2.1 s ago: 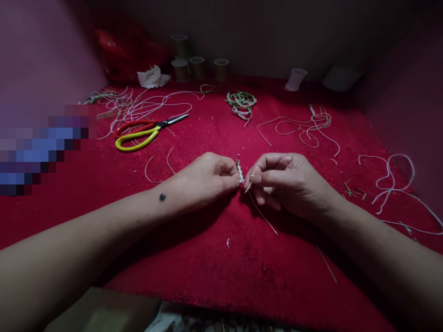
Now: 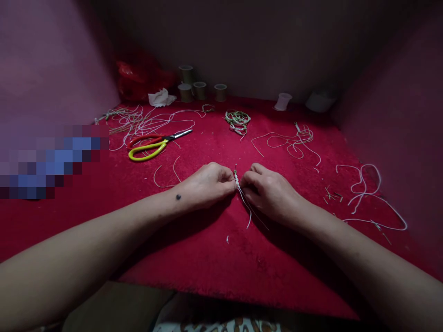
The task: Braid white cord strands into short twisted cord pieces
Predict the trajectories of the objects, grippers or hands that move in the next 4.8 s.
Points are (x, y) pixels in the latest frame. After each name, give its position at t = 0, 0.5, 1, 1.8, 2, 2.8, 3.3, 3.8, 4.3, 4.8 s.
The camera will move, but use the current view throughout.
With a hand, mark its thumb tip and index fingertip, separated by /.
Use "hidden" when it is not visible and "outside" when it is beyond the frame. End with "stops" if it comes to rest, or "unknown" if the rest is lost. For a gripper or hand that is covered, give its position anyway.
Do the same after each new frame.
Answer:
white and green braided cord piece with loose strands: (237, 183) (237, 183) (237, 183) (241, 183) (242, 182) (250, 187) (242, 179) (249, 183) (245, 180) (245, 180)
left hand: (240, 186)/(231, 195) (237, 187)/(229, 196) (237, 189)/(231, 198) (254, 204)/(245, 218) (244, 146)/(249, 131) (258, 201)/(263, 209) (192, 166)/(187, 169) (249, 185)/(241, 180) (242, 178)/(244, 182) (247, 179)/(244, 184)
right hand: (244, 187)/(244, 191) (248, 194)/(250, 199) (250, 196)/(252, 200) (247, 206)/(239, 207) (243, 191)/(246, 202) (250, 181)/(239, 182) (248, 182)/(240, 183) (252, 173)/(253, 181) (255, 174)/(252, 178) (282, 152)/(282, 153)

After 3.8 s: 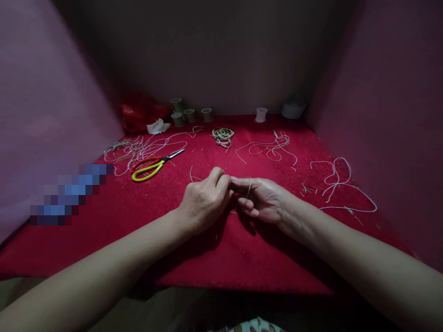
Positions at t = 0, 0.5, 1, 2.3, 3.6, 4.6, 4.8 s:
left hand: (230, 189)/(225, 186) (222, 184)/(226, 187) (228, 184)/(226, 188) (226, 185)/(224, 187) (226, 196)/(228, 196) (227, 191)/(228, 193) (226, 190)/(226, 190)
right hand: (232, 179)/(232, 185) (235, 179)/(232, 182) (256, 158)/(253, 159) (234, 196)/(233, 200) (236, 187)/(233, 193) (228, 181)/(227, 186) (228, 186)/(228, 190)

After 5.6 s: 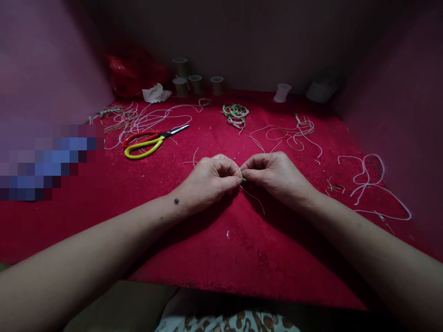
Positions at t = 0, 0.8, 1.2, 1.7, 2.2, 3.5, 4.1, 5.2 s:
left hand: (239, 182)/(240, 183) (241, 181)/(242, 180) (241, 181)/(242, 181) (241, 182)/(241, 181) (237, 183)/(239, 185) (238, 180)/(238, 188) (239, 187)/(239, 195) (242, 187)/(241, 193)
right hand: (243, 175)/(241, 176) (246, 182)/(248, 188) (241, 191)/(244, 188) (250, 184)/(246, 187) (252, 181)/(243, 185) (260, 166)/(264, 167) (255, 156)/(260, 155) unknown

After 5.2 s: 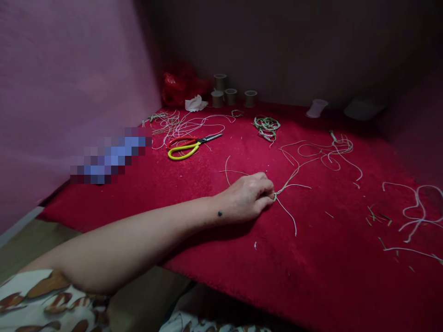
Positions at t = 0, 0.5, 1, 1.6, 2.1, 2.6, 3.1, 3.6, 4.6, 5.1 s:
left hand: (273, 199)/(271, 205) (271, 198)/(269, 204) (273, 197)/(274, 202) (272, 195)/(275, 200) (274, 194)/(278, 197) (275, 194)/(278, 197) (274, 193)/(277, 195) (274, 192)/(275, 195) (274, 191)/(275, 192) (267, 188)/(271, 192)

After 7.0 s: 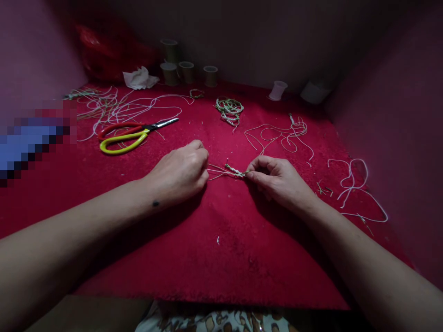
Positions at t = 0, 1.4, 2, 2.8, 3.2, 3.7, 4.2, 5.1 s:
white and green braided cord piece with loose strands: (237, 172) (235, 174) (237, 177) (234, 176) (235, 174) (235, 175) (234, 181) (230, 183)
left hand: (203, 170)/(202, 172) (206, 181)/(204, 186) (222, 179)/(224, 180) (219, 177)/(217, 181) (222, 177)/(221, 178) (223, 181)/(220, 184) (218, 204)/(213, 208) (212, 220)/(205, 223)
right hand: (249, 175)/(247, 178) (241, 179)/(244, 181) (254, 183)/(244, 183) (250, 164)/(253, 169) (255, 161)/(255, 162) (253, 173)/(253, 177) (265, 204)/(267, 210) (290, 227)/(286, 228)

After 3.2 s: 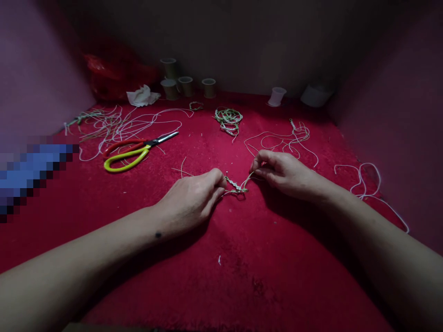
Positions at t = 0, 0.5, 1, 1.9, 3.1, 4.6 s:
white and green braided cord piece with loose strands: (237, 186) (237, 187) (235, 194) (231, 197) stops
left hand: (223, 191)/(222, 191) (224, 195)/(221, 198) (219, 220)/(215, 224) (214, 238)/(207, 241) (223, 199)/(225, 201) (219, 211)/(212, 220)
right hand: (256, 172)/(256, 173) (255, 185)/(255, 188) (269, 218)/(271, 224) (297, 244)/(293, 244) (242, 198)/(239, 195) (248, 206)/(245, 211)

